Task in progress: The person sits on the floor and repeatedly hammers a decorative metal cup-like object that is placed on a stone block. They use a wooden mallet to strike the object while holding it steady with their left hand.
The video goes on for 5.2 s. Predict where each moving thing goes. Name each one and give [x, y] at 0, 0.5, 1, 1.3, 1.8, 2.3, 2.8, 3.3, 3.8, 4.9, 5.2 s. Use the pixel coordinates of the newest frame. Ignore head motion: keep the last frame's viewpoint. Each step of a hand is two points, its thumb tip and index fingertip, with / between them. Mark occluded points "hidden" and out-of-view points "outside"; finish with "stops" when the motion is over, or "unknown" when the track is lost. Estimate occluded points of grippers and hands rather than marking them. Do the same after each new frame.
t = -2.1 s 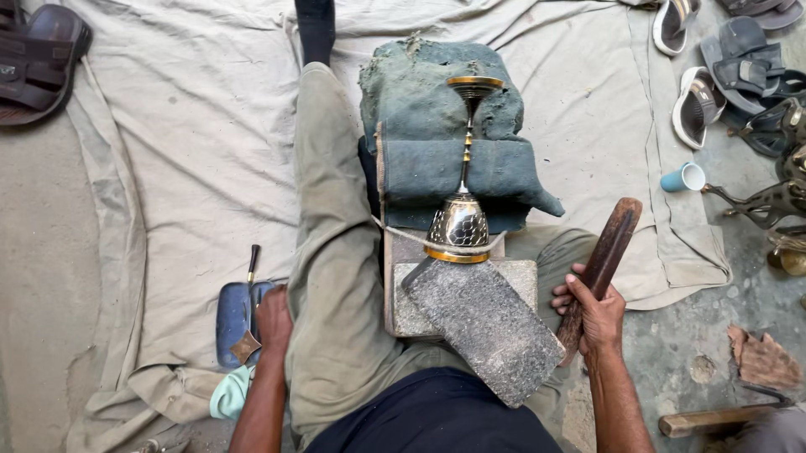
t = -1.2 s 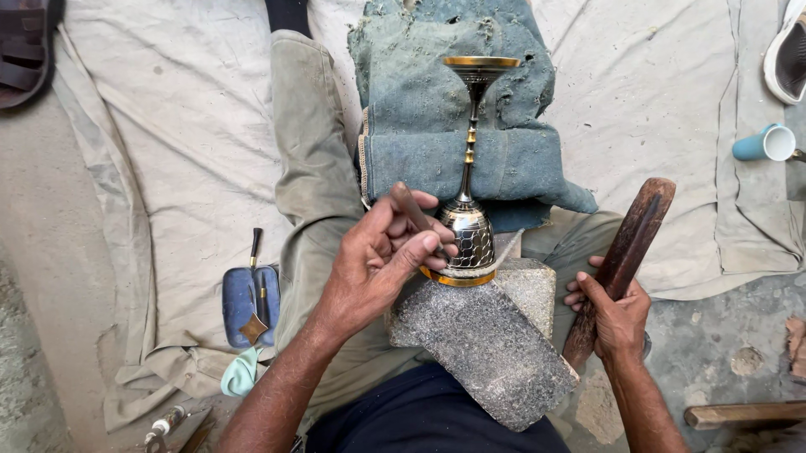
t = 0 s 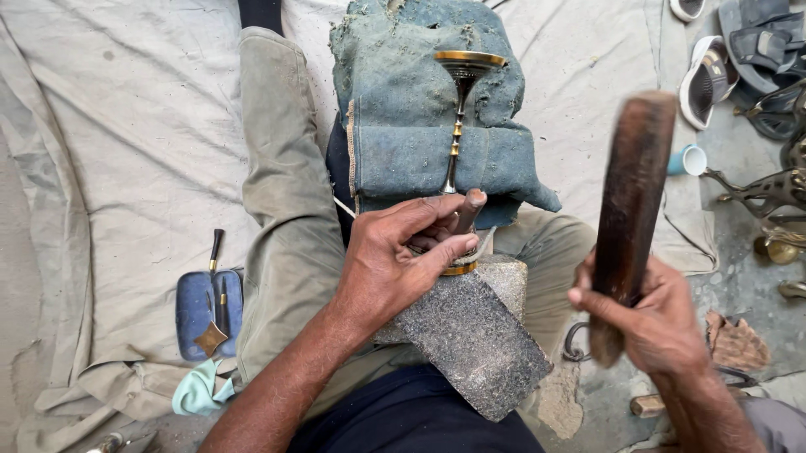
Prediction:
dark wooden mallet stick: [630, 220] [627, 185] [592, 194] [597, 175] [581, 204] [565, 179] [672, 111] [655, 108] [695, 126] [662, 158] [624, 182]
small metal chisel: [466, 216] [496, 218] [485, 210] [491, 213] [487, 219] [492, 209] stops
left hand: [469, 243]/[472, 192] [497, 235]/[498, 194] [491, 237]/[490, 191] [495, 234]/[490, 184] [493, 238]/[488, 191] [493, 235]/[492, 185] [493, 234]/[493, 180] [491, 234]/[498, 177] [488, 234]/[489, 181] [478, 240]/[489, 190] [481, 237]/[485, 189]
right hand: [571, 297]/[578, 262] [618, 256]/[634, 224] [642, 239]/[643, 192] [653, 227]/[650, 176] [655, 230]/[644, 180] [647, 214]/[641, 161] [622, 189]/[626, 153] [617, 184]/[625, 138] [653, 219]/[658, 175] [640, 230]/[647, 191] [651, 235]/[654, 203]

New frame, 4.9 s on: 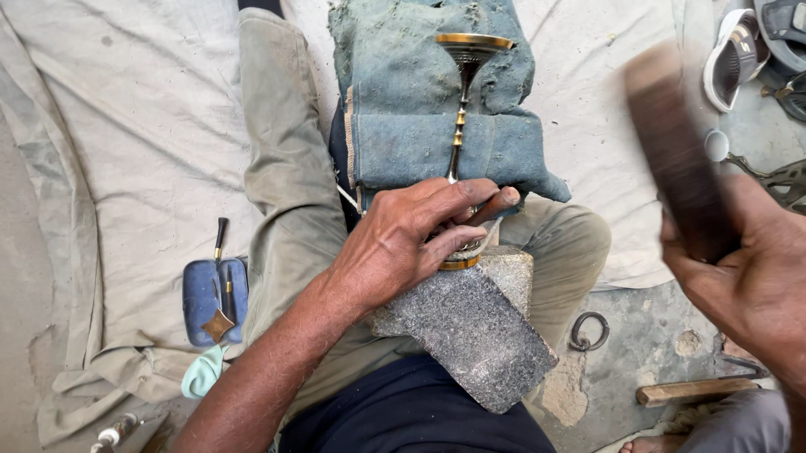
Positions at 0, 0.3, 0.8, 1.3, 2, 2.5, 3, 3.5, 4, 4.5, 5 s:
dark wooden mallet stick: [678, 154] [636, 177] [683, 148] [663, 151] [679, 126] [737, 114] [753, 172] [735, 140] [633, 171] [616, 320] outside
small metal chisel: [491, 209] [488, 206] [487, 203] [485, 202] [480, 200] [480, 199] [479, 206] [484, 202] [500, 208] [393, 197] [337, 191]
white rope loop: [462, 254] [462, 254] [462, 254] [462, 254] [462, 254] [462, 254] [462, 254] [462, 254] [462, 254] [417, 247] [407, 236]
left hand: [478, 239]/[489, 187] [480, 236]/[485, 186] [478, 232]/[482, 181] [479, 229]/[478, 181] [479, 232]/[476, 182] [479, 231]/[477, 181] [474, 234]/[474, 183] [492, 232]/[481, 190] [501, 238]/[500, 190] [354, 194]/[363, 189] [354, 172]/[354, 180]
right hand: [650, 230]/[660, 188] [663, 234]/[667, 201] [670, 228]/[683, 201] [662, 222]/[674, 205] [652, 219]/[656, 175] [661, 209]/[669, 170] [647, 220]/[655, 175] [674, 219]/[696, 184] [687, 229]/[689, 197] [558, 356]/[572, 321] outside/[623, 441]

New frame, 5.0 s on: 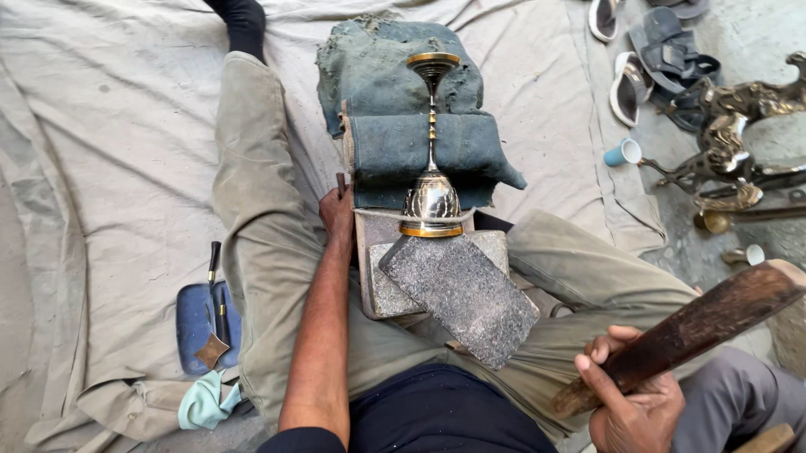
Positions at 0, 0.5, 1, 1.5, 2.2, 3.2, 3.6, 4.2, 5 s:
dark wooden mallet stick: [686, 333] [623, 371] [634, 365] [617, 313] [528, 256] [534, 336] stops
small metal chisel: [341, 185] [337, 177] [331, 169] [349, 185] hidden hidden hidden hidden [436, 206]
engraved metal goblet: [432, 186] [432, 186] [432, 186] [432, 186] [432, 186] [432, 186] [442, 170] [455, 155] [461, 147]
dark speckled stone slab: [460, 297] [460, 297] [460, 297] [460, 297] [460, 297] [460, 297] [460, 297] [465, 265] [481, 269]
white rope loop: [405, 218] [398, 213] [404, 209] [405, 201] [412, 199] [416, 188] [452, 189] stops
left hand: [356, 167]/[355, 176] [390, 155]/[398, 159] [349, 144]/[356, 141] [369, 163]/[374, 173] [386, 128]/[391, 127] [339, 163]/[341, 164] [492, 202]/[446, 157] [491, 192]/[447, 133] [462, 195]/[470, 175]
right hand: [579, 367]/[610, 336] [530, 403]/[563, 365] [545, 387]/[579, 354] [565, 326]/[594, 295] [511, 276]/[508, 256] [499, 204]/[497, 174] [490, 303]/[514, 214] [469, 302]/[490, 237] [545, 174]/[545, 153]

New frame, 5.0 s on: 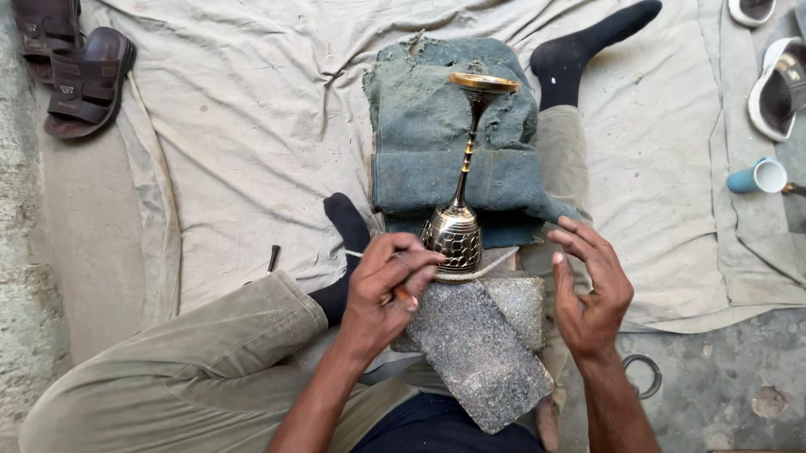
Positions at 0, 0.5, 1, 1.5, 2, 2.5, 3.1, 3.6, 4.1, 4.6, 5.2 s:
dark wooden mallet stick: [548, 424] [548, 424] [548, 424] [548, 424] [650, 317] [588, 132] [524, 177] [514, 181] [581, 194] [599, 185] [703, 215]
small metal chisel: [403, 292] [478, 431] [439, 338] [402, 248] [422, 211] [409, 214] [414, 215] [412, 216] [435, 220] [437, 224] [434, 209]
folded denim cloth: [458, 184] [453, 181] [449, 176] [452, 168] stops
left hand: [436, 280]/[442, 262] [458, 429]/[476, 426] outside [421, 282]/[409, 254] [427, 244]/[426, 191] [421, 245]/[406, 192] [420, 246]/[411, 196] [419, 248]/[410, 197] [432, 253]/[430, 203] [432, 255]/[437, 207] [441, 246]/[438, 186]
right hand: [553, 255]/[553, 232] [482, 214]/[500, 144] [476, 215]/[504, 150] [554, 349]/[556, 304] [611, 381]/[672, 326] [555, 230]/[568, 199] [610, 194]/[585, 159] [593, 198]/[571, 154] [650, 234]/[648, 185] [615, 243]/[607, 198] [645, 250]/[672, 192]

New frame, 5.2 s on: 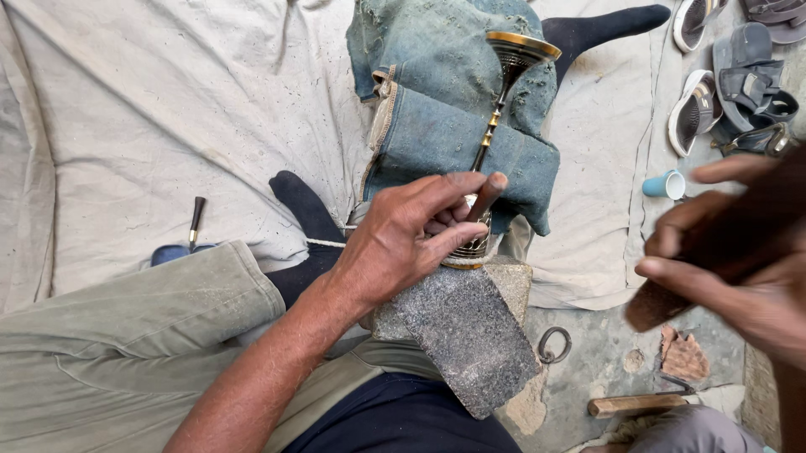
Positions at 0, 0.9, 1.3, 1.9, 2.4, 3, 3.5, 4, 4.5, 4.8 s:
dark wooden mallet stick: [730, 239] [647, 213] [659, 207] [631, 219] [652, 191] [653, 150] [687, 136] [648, 179] [647, 213] [691, 199]
small metal chisel: [486, 199] [498, 203] [498, 202] [497, 203] [496, 199] [449, 168] [472, 177] [501, 204] stops
left hand: [484, 239]/[501, 175] [484, 235]/[492, 195] [483, 235]/[499, 184] [485, 237]/[504, 184] [483, 235]/[497, 178] [463, 206]/[458, 142] [473, 218]/[475, 161] [480, 238]/[506, 183] [487, 239]/[512, 180] [485, 236]/[512, 181]
right hand: [656, 259]/[688, 209] [655, 259]/[657, 183] [661, 264]/[657, 191] [656, 254]/[657, 202] [659, 250]/[668, 185] [648, 236]/[667, 193] [637, 239]/[648, 204] [676, 247]/[678, 193] [670, 253]/[683, 208] [664, 240]/[678, 206]

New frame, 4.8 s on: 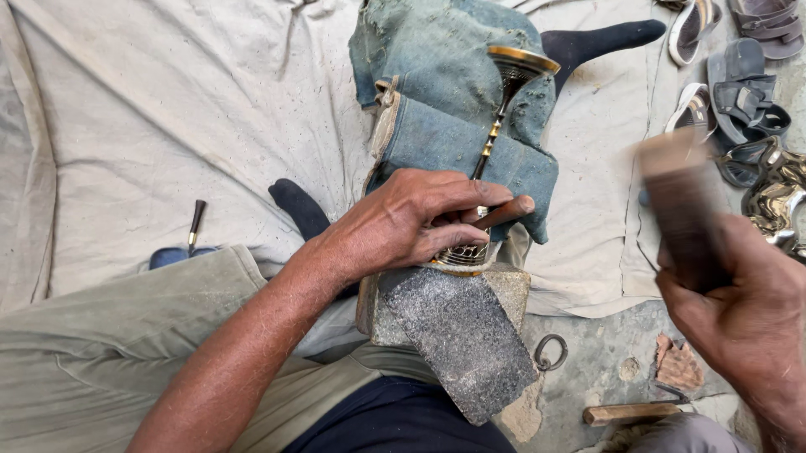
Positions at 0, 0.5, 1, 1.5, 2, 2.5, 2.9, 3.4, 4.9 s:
dark wooden mallet stick: [683, 214] [627, 225] [740, 193] [661, 214] [757, 198] [727, 163] [693, 180] [742, 165] [637, 203]
small metal chisel: [502, 214] [503, 217] [506, 212] [507, 214] [499, 206] [502, 202] [505, 206] [503, 205] [502, 196]
right hand: [657, 252]/[671, 220] [663, 260]/[668, 219] [658, 253]/[676, 223] [658, 248]/[670, 216] [671, 250]/[682, 211] [656, 234]/[669, 216] [667, 237]/[665, 197] [670, 237]/[662, 191] [670, 234]/[670, 192]

